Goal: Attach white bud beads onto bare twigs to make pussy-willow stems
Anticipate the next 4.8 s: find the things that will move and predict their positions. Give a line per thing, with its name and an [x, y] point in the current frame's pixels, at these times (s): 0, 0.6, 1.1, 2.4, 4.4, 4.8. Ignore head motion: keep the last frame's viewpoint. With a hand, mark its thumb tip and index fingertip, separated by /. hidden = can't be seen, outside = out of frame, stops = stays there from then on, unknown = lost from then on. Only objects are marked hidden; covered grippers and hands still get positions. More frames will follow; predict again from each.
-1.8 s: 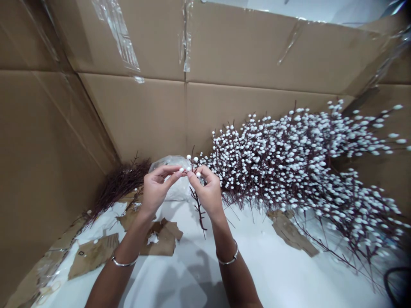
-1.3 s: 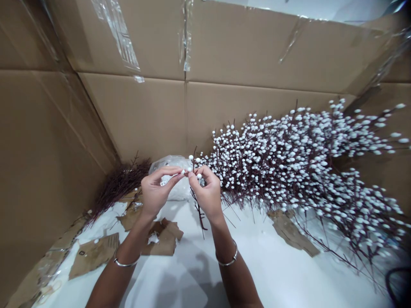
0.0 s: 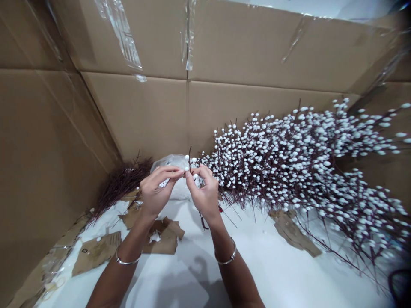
dark twig with white buds: [194, 183] [195, 186] [203, 183] [189, 185] outside [394, 222]
white bud bead: [184, 173] [185, 172] [193, 168] [180, 171] hidden hidden
left hand: [180, 176]/[183, 174] [184, 174]/[185, 172] [179, 174]/[180, 165] [180, 173]/[180, 171] [169, 240]/[172, 229] [173, 244]/[175, 235]
right hand: [188, 174]/[188, 179] [189, 171]/[191, 179] [199, 170]/[198, 174] [186, 173]/[185, 177] outside [380, 223]/[385, 226]

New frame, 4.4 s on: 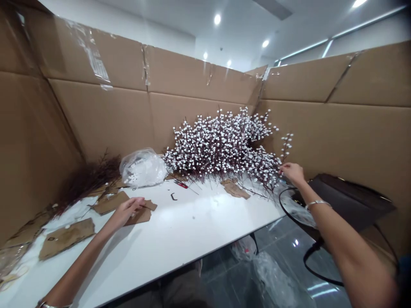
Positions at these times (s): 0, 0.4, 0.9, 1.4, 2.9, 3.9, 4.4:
dark twig with white buds: [284, 154] [273, 166] hidden hidden hidden hidden hidden
bare dark brown twig: hidden hidden hidden hidden hidden [110, 142] [128, 138]
left hand: [143, 200]/[145, 201] [146, 204]/[148, 205] [99, 179]/[116, 175] [90, 180]/[108, 173] [27, 196]/[46, 183] [59, 169]/[73, 160] [75, 140]/[82, 134]
right hand: [281, 167]/[279, 170] [269, 169]/[271, 170] [269, 156]/[271, 152] [209, 167]/[206, 165] [95, 193]/[101, 196] [117, 156]/[118, 161] [131, 149]/[130, 150]

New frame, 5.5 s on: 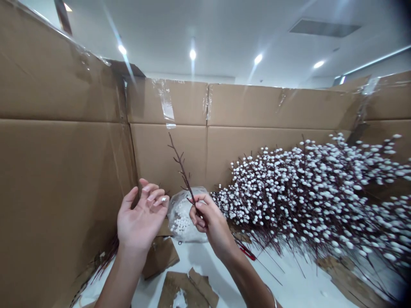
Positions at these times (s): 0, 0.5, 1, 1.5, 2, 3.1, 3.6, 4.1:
bare dark brown twig: [186, 178] [187, 176] [200, 176] [193, 177] [178, 180] [161, 183] [162, 183] [180, 180]
left hand: [140, 189]/[140, 183] [142, 190]/[141, 183] [143, 191]/[142, 183] [142, 190]/[140, 183] [139, 190]/[137, 183] [150, 190]/[150, 186] [152, 190]/[151, 186] [148, 189]/[148, 185]
right hand: [196, 203]/[195, 202] [195, 200]/[198, 199] [203, 194]/[200, 200] [199, 199]/[193, 194] [192, 204]/[188, 195] [184, 209]/[182, 207] [185, 209]/[183, 207] [190, 205]/[187, 206]

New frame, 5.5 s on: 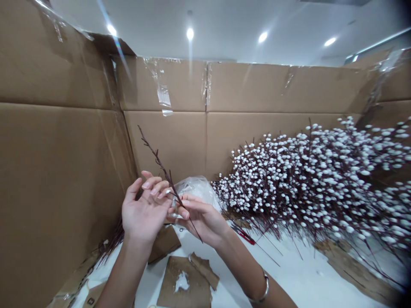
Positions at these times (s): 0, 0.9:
bare dark brown twig: [170, 181] [178, 165]
left hand: [144, 179]/[143, 174] [128, 179]/[126, 173]
right hand: [183, 202]/[183, 203] [196, 189]/[194, 189]

